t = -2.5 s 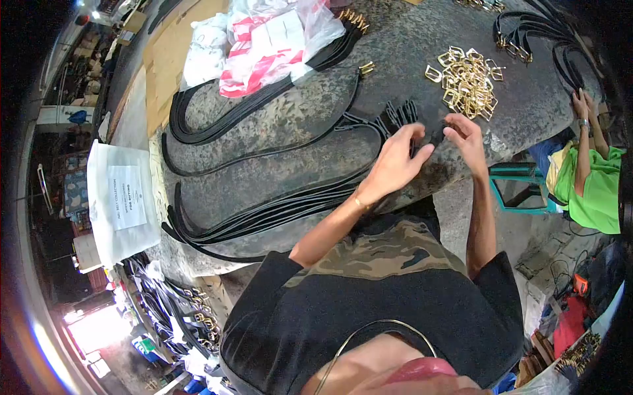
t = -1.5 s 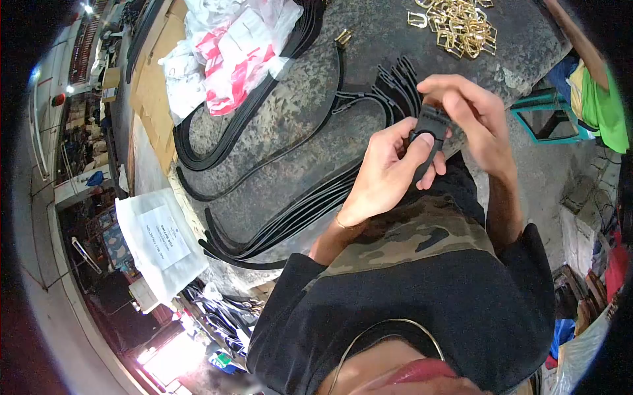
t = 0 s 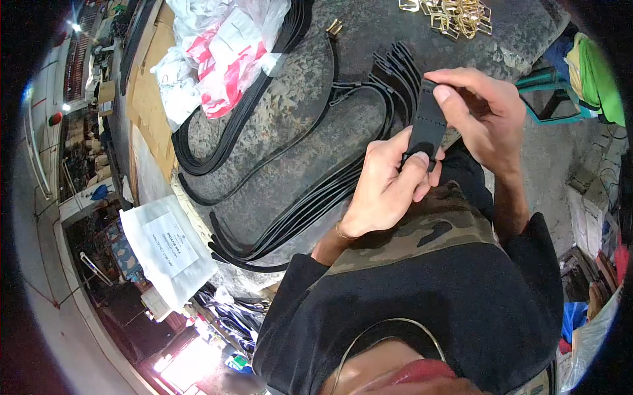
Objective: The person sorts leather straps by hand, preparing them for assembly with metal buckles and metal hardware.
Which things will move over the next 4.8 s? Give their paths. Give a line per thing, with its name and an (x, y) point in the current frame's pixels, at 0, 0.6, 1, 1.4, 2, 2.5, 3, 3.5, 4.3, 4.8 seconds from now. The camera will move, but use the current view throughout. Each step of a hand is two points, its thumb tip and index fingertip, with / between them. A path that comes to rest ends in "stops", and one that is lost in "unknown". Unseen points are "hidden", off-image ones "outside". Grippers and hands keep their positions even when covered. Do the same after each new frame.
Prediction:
black leather strap: (425, 133) (434, 144) (448, 163) (451, 166) (449, 156) (452, 105) (463, 100) (415, 105) (378, 79) (395, 133)
gold metal buckle: hidden hidden hidden hidden hidden hidden hidden (460, 31) (427, 73) (421, 147)
left hand: (422, 157)/(437, 157) (427, 170)/(443, 171) (431, 198)/(448, 196) (430, 202)/(447, 202) (433, 187)/(451, 187) (447, 146)/(453, 121) (447, 127)/(455, 109) (418, 118)/(413, 92) (389, 96)/(370, 58) (405, 161)/(412, 92)
right hand: (438, 95)/(428, 77) (446, 106)/(441, 95) (467, 101)/(460, 127) (471, 105)/(458, 130) (494, 140)/(434, 95) (467, 112)/(471, 47) (480, 101)/(473, 48) (461, 31)/(465, 34) (434, 58)/(422, 57) (405, 129)/(398, 108)

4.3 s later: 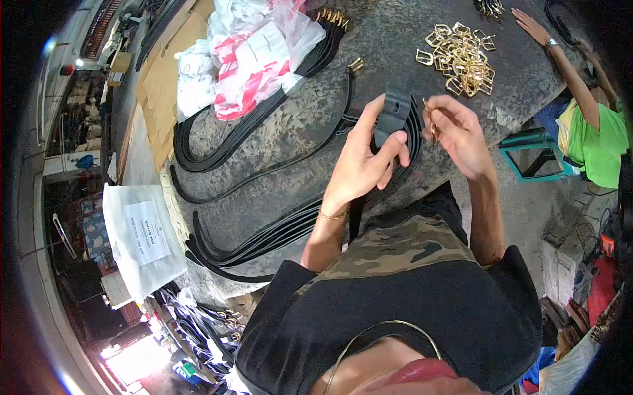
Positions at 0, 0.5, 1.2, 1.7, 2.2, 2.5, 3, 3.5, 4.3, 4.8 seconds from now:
black leather strap: (392, 118) (398, 162) (384, 179) (382, 177) (378, 171) (379, 170) (388, 166) (383, 168) (373, 181) (378, 185)
gold metal buckle: (430, 120) (417, 177) (408, 194) (410, 171) (407, 163) (406, 154) (409, 146) (419, 152) hidden hidden
left hand: (398, 134)/(389, 100) (403, 185)/(417, 133) (385, 193)/(405, 179) (390, 187)/(403, 167) (387, 182)/(386, 166) (387, 178)/(376, 172) (397, 166)/(397, 173) (396, 176)/(389, 168) (390, 190)/(385, 161) (402, 192)/(394, 160)
right hand: (438, 110)/(429, 107) (407, 160)/(404, 144) (421, 162)/(388, 144) (414, 161)/(396, 132) (410, 155)/(400, 133) (405, 166)/(399, 151) (420, 145)/(411, 137) (408, 170)/(402, 154) (414, 171)/(423, 172) (422, 177)/(416, 173)

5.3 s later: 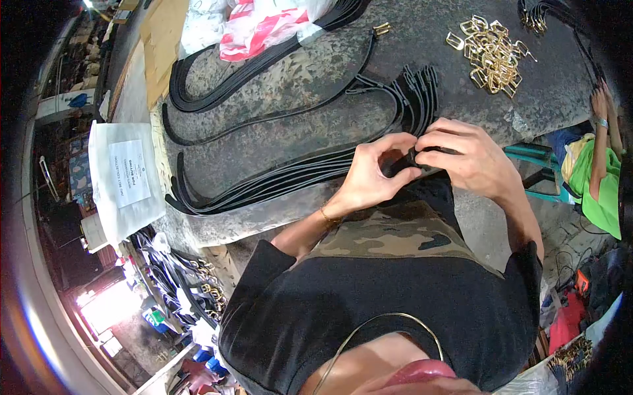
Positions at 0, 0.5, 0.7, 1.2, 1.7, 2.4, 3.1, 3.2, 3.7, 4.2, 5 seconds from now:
black leather strap: (398, 165) (416, 164) (407, 166) (401, 170) (379, 165) (242, 83) (260, 94) (247, 89) (259, 102) (275, 128) (254, 142)
gold metal buckle: hidden (442, 113) (430, 109) (423, 109) (489, 38) outside (397, 12) (393, 13) (379, 28) (382, 31) (386, 35)
left hand: (415, 175)/(415, 142) (419, 141)/(427, 130) (410, 134)/(426, 129) (403, 130)/(428, 125) (362, 204)/(364, 197) (155, 183)/(148, 170) (193, 129)/(194, 125) (192, 135)/(193, 132) (216, 127)/(213, 120) (258, 144)/(255, 136) (205, 159)/(204, 158)
right hand: (440, 166)/(426, 158) (437, 137)/(427, 119) (423, 134)/(419, 125) (410, 133)/(415, 131) (479, 44)/(469, 33) outside (399, 11)/(392, 9) (397, 11)/(388, 10) (383, 22)/(371, 27) (391, 51)/(373, 50) (379, 90)/(369, 74)

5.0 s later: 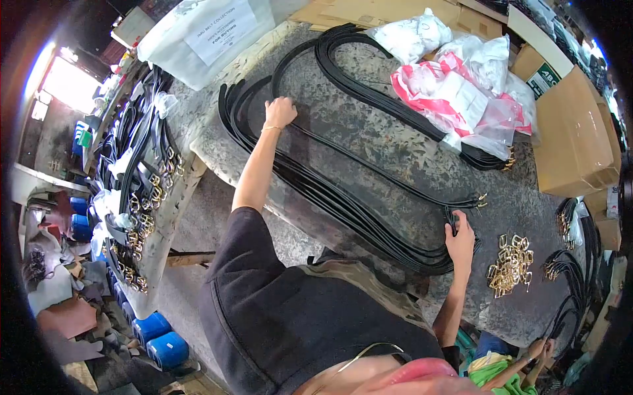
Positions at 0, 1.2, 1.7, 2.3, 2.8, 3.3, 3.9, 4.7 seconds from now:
black leather strap: hidden hidden (476, 281) (485, 293) (476, 287) (475, 284) (488, 287) (488, 289)
left hand: (292, 109)/(289, 106) (339, 86)/(339, 66) (478, 287)/(489, 273) (511, 285)/(508, 289) (495, 277)/(498, 273) (455, 295)/(469, 285) (500, 283)/(492, 289) (482, 304)/(480, 302)
right hand: (449, 225)/(456, 212) (477, 255)/(487, 238) (490, 283)/(496, 279) (518, 291)/(525, 281) (515, 276)/(520, 270) (526, 284)/(526, 273) (521, 277)/(512, 284) (520, 294)/(526, 278)

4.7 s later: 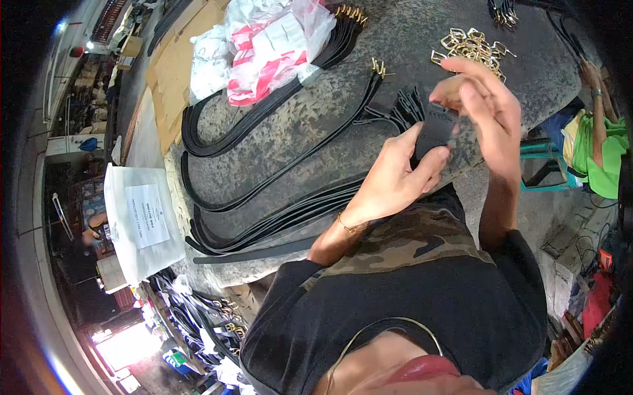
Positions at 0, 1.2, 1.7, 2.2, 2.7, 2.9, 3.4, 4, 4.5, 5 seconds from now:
black leather strap: (433, 133) (439, 157) (446, 168) (445, 166) (443, 169) (442, 163) (440, 163) (436, 143) (439, 146) (448, 145)
left hand: (445, 153)/(444, 151) (447, 184)/(446, 165) (450, 195)/(446, 179) (448, 190)/(444, 176) (436, 180)/(443, 151) (437, 180)/(444, 144) (444, 180)/(441, 155) (446, 161)/(437, 157) (448, 168)/(435, 158) (454, 167)/(444, 165)
right hand: (458, 93)/(441, 72) (464, 147)/(451, 131) (473, 155)/(455, 143) (468, 165)/(456, 146) (455, 181)/(451, 156) (454, 177)/(450, 149) (448, 174)/(450, 142) (459, 146)/(462, 125) (458, 137)/(468, 126) (498, 132)/(494, 131)

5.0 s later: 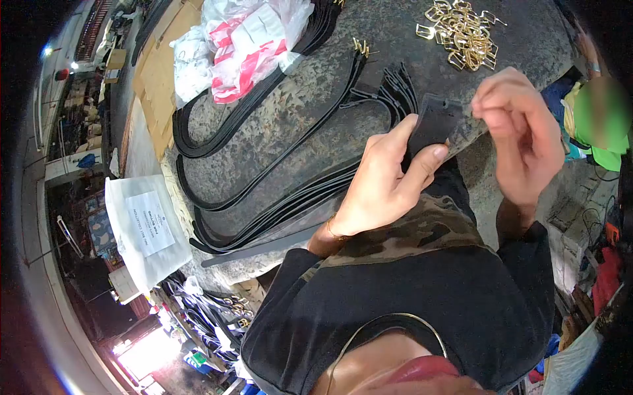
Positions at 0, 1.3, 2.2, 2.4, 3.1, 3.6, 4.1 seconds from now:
black leather strap: (435, 123) (437, 156) (443, 163) (444, 162) (444, 159) (447, 171) (442, 165)
left hand: (443, 148)/(432, 145) (447, 184)/(437, 165) (452, 193)/(438, 172) (453, 190)/(440, 170) (450, 192)/(448, 169) (457, 206)/(447, 192) (450, 195)/(440, 187)
right hand: (489, 105)/(484, 104) (468, 159)/(456, 138) (461, 176)/(459, 139) (460, 178)/(459, 138) (463, 159)/(454, 128) (465, 138)/(456, 144) (465, 137)/(457, 144)

